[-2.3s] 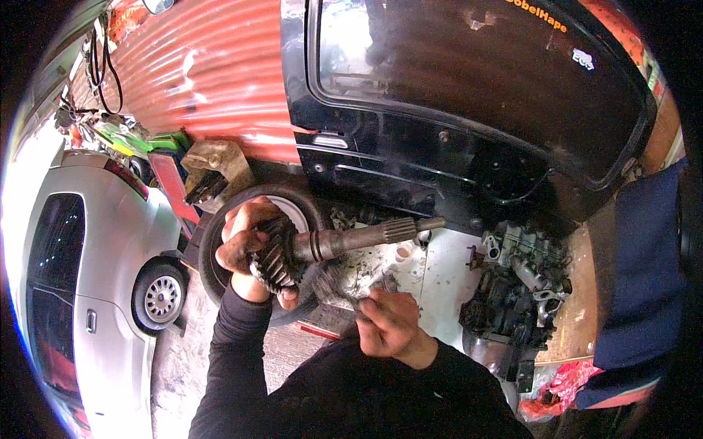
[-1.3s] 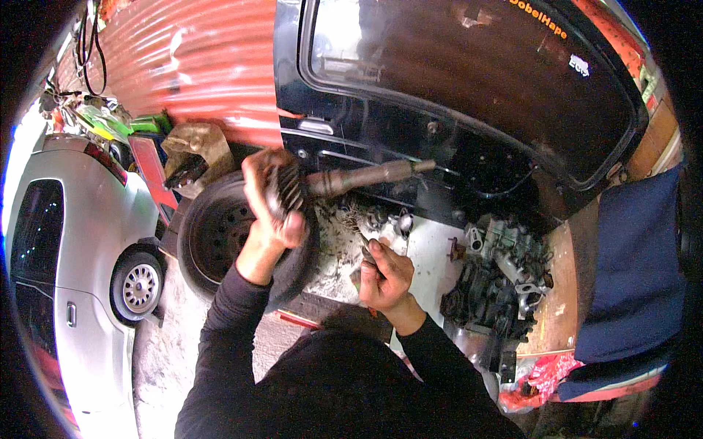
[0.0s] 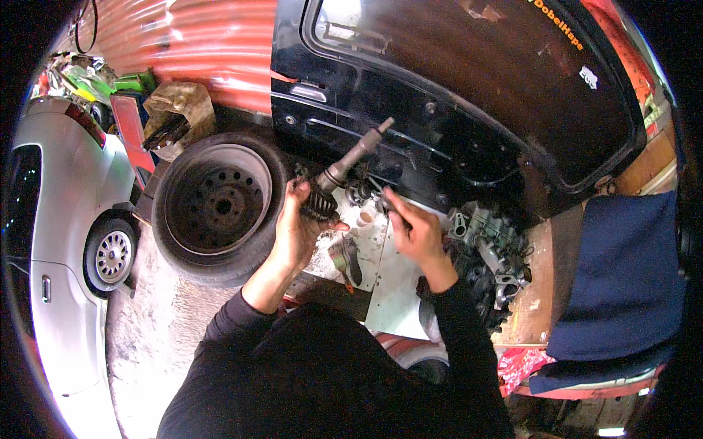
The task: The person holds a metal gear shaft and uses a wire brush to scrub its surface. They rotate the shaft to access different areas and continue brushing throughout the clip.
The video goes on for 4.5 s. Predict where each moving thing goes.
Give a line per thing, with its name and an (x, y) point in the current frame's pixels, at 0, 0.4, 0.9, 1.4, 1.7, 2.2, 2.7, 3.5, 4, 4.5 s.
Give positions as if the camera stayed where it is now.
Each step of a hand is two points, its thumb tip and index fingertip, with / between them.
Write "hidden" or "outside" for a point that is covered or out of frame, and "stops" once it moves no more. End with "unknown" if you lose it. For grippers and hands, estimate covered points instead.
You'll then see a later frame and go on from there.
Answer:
metal gear shaft: (339, 172) (321, 182) (325, 226) (326, 225) (339, 223) (307, 205) (285, 209) (278, 215) (272, 210) (280, 247)
thin black-handled scraper tool: (387, 198) (381, 209) (388, 224) (362, 244) (364, 251) (374, 233) (329, 236) (327, 240) (368, 245) (394, 279)
left hand: (296, 184)/(325, 182) (317, 197)/(297, 168) (313, 219)/(301, 194) (298, 212)/(311, 195) (332, 229)/(335, 206) (304, 218)/(305, 202) (292, 218)/(281, 202) (290, 225)/(292, 222) (287, 215)/(287, 222) (293, 261)/(290, 263)
right hand: (389, 211)/(383, 189) (377, 223)/(376, 197) (380, 231)/(378, 219) (343, 263)/(338, 260) (341, 268)/(345, 253) (368, 249)/(363, 228) (325, 249)/(326, 222) (324, 259)/(327, 230) (359, 247)/(368, 229) (388, 287)/(398, 278)

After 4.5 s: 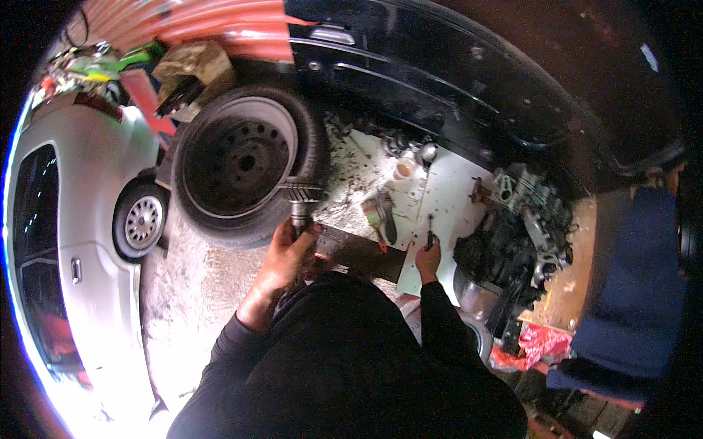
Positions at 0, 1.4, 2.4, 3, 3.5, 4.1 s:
metal gear shaft: (301, 211) (315, 185) (304, 179) (311, 187) (302, 184) (304, 183)
wooden-handled wire brush: (386, 217) (367, 182) (401, 162) (369, 175) (392, 166) (350, 183)
left hand: (316, 227)/(313, 228) (301, 187)/(324, 200) (292, 182)/(305, 176) (294, 187)/(315, 199) (278, 184)/(312, 202) (283, 180)/(315, 202)
right hand: (423, 245)/(434, 236) (369, 221)/(373, 196) (394, 199)/(401, 171) (373, 207)/(375, 184) (376, 213)/(390, 183) (356, 216)/(358, 189)

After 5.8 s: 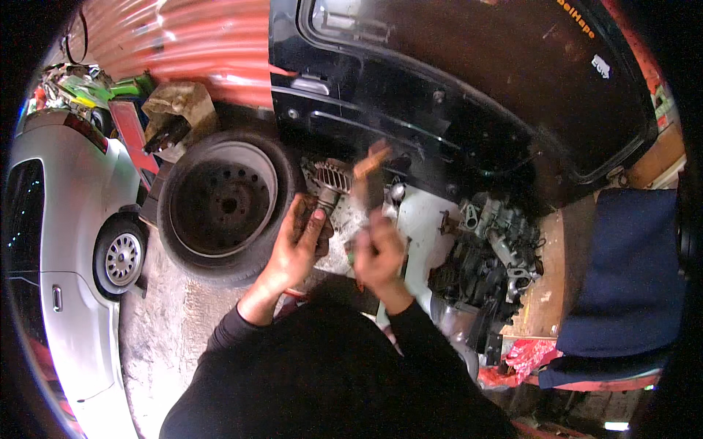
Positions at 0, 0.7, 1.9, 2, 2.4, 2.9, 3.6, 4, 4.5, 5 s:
metal gear shaft: (327, 199) (317, 191) (339, 187) (342, 184) (333, 185) (326, 180) (331, 193) (340, 194) (339, 224) (337, 210)
wooden-handled wire brush: (370, 189) (354, 200) (421, 197) (381, 205) (364, 214) (448, 180) (453, 213) (380, 207) (434, 236) (384, 228)
left hand: (319, 210)/(318, 202) (312, 204)/(311, 188) (326, 194)/(345, 199) (328, 190)/(347, 196) (316, 188)/(339, 191) (313, 189)/(326, 200) (318, 198)/(336, 202) (319, 195)/(335, 196) (327, 226)/(340, 226) (319, 214)/(322, 207)
right hand: (357, 242)/(367, 216) (355, 239)/(365, 220) (381, 237)/(403, 217) (371, 235)/(383, 215) (363, 242)/(374, 218) (401, 223)/(426, 198) (392, 240)/(419, 223) (363, 245)/(378, 225) (382, 259)/(404, 239) (373, 258)/(389, 242)

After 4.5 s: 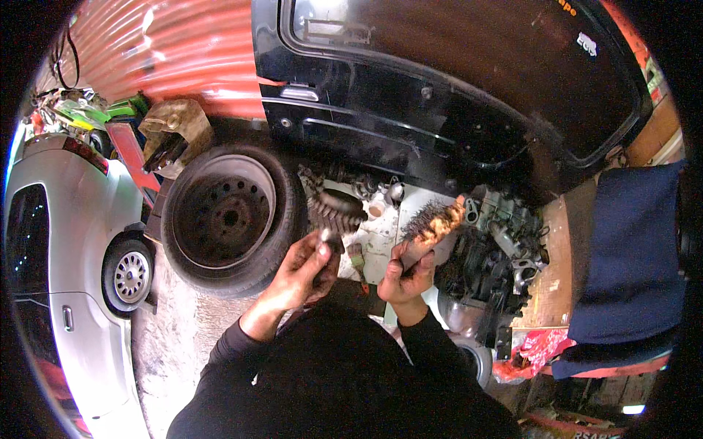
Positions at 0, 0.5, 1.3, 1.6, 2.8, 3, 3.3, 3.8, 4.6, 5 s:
metal gear shaft: (332, 230) (330, 217) (318, 191) (324, 190) (339, 201) (336, 199) (333, 198) (327, 194) (324, 208) (314, 205)
wooden-handled wire brush: (428, 235) (379, 231) (415, 203) (389, 207) (385, 209) (404, 219) (385, 214) (418, 205) (421, 198) (395, 203)
left hand: (319, 234)/(334, 233) (312, 223)/(316, 216) (307, 201)/(312, 196) (315, 197)/(323, 198) (326, 204)/(339, 225) (320, 199)/(338, 224) (319, 197)/(337, 220) (312, 202)/(327, 209) (317, 221)/(323, 227) (315, 221)/(316, 212)
right hand: (379, 262)/(398, 240) (371, 261)/(384, 244) (374, 241)/(392, 218) (369, 247)/(384, 223) (374, 248)/(388, 226) (380, 252)/(396, 234) (371, 252)/(385, 230) (389, 249)/(416, 222) (395, 248)/(404, 227) (380, 245)/(388, 223)

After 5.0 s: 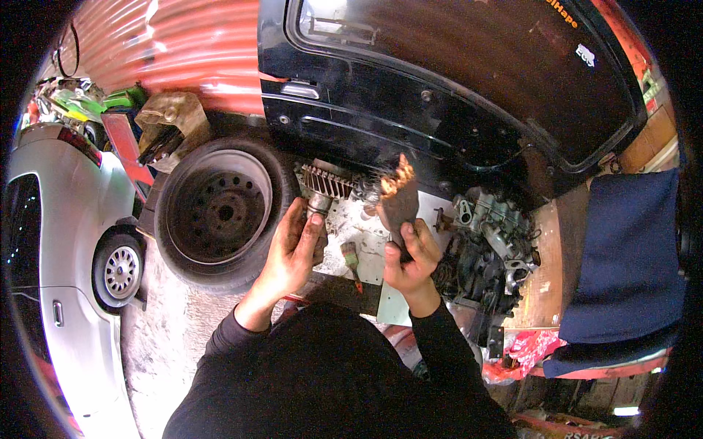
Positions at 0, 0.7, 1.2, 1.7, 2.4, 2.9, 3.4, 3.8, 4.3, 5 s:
metal gear shaft: (319, 202) (316, 216) (310, 226) (322, 237) (327, 257) (323, 258) (319, 258) (317, 262) stops
wooden-handled wire brush: (399, 203) (411, 209) (370, 201) (369, 244) (374, 235) (371, 231) (363, 232) (358, 237) (354, 259) (350, 251)
left hand: (319, 218)/(319, 210) (304, 232)/(324, 227) (328, 239)/(332, 227) (314, 253)/(318, 231) (312, 266)/(315, 250) (308, 266)/(312, 250) (301, 260)/(305, 250) (297, 262)/(301, 254) stops
right hand: (382, 244)/(391, 222) (386, 255)/(401, 224) (378, 243)/(381, 212) (388, 271)/(388, 239) (401, 260)/(387, 224) (398, 269)/(382, 237) (392, 267)/(367, 229) (382, 271)/(357, 235) (384, 273)/(359, 242) (381, 267)/(358, 233)

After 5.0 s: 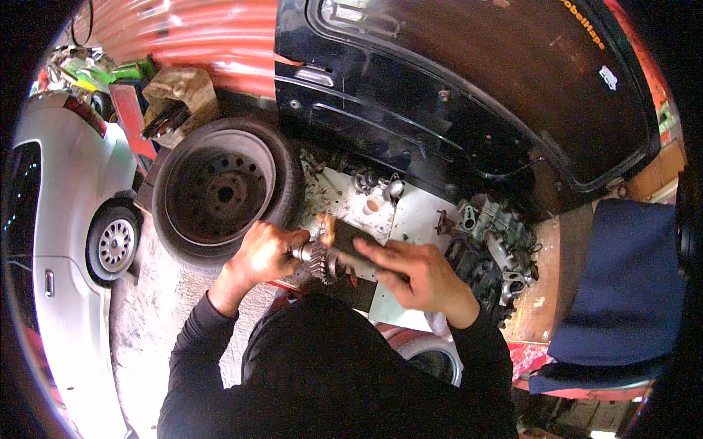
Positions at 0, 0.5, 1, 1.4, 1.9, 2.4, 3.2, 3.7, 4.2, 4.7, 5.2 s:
metal gear shaft: (311, 256) (322, 247) (325, 245) (330, 230) (346, 228) (339, 210) (317, 205) (324, 217) (323, 228) (319, 225) (317, 231)
wooden-handled wire brush: (351, 246) (371, 227) (375, 229) (389, 205) (395, 198) (402, 206) (371, 211) (388, 223) (380, 230) (377, 229) (371, 243)
left hand: (294, 255)/(301, 245) (302, 250)/(311, 239) (310, 245)/(318, 236) (311, 231)/(318, 222) (334, 240)/(338, 225) (334, 227)/(336, 214) (325, 223)/(325, 215) (325, 236)/(326, 231) (318, 246)/(323, 240) (307, 240)/(314, 229) (313, 249)/(321, 237)
right hand: (381, 266)/(361, 229) (384, 273)/(366, 235) (398, 259)/(379, 220) (411, 251)/(390, 209) (417, 236)/(398, 196) (414, 246)/(401, 208) (381, 249)/(377, 215) (386, 254)/(388, 218) (379, 266)/(385, 228) (382, 266)/(382, 229) (372, 268)/(375, 240)

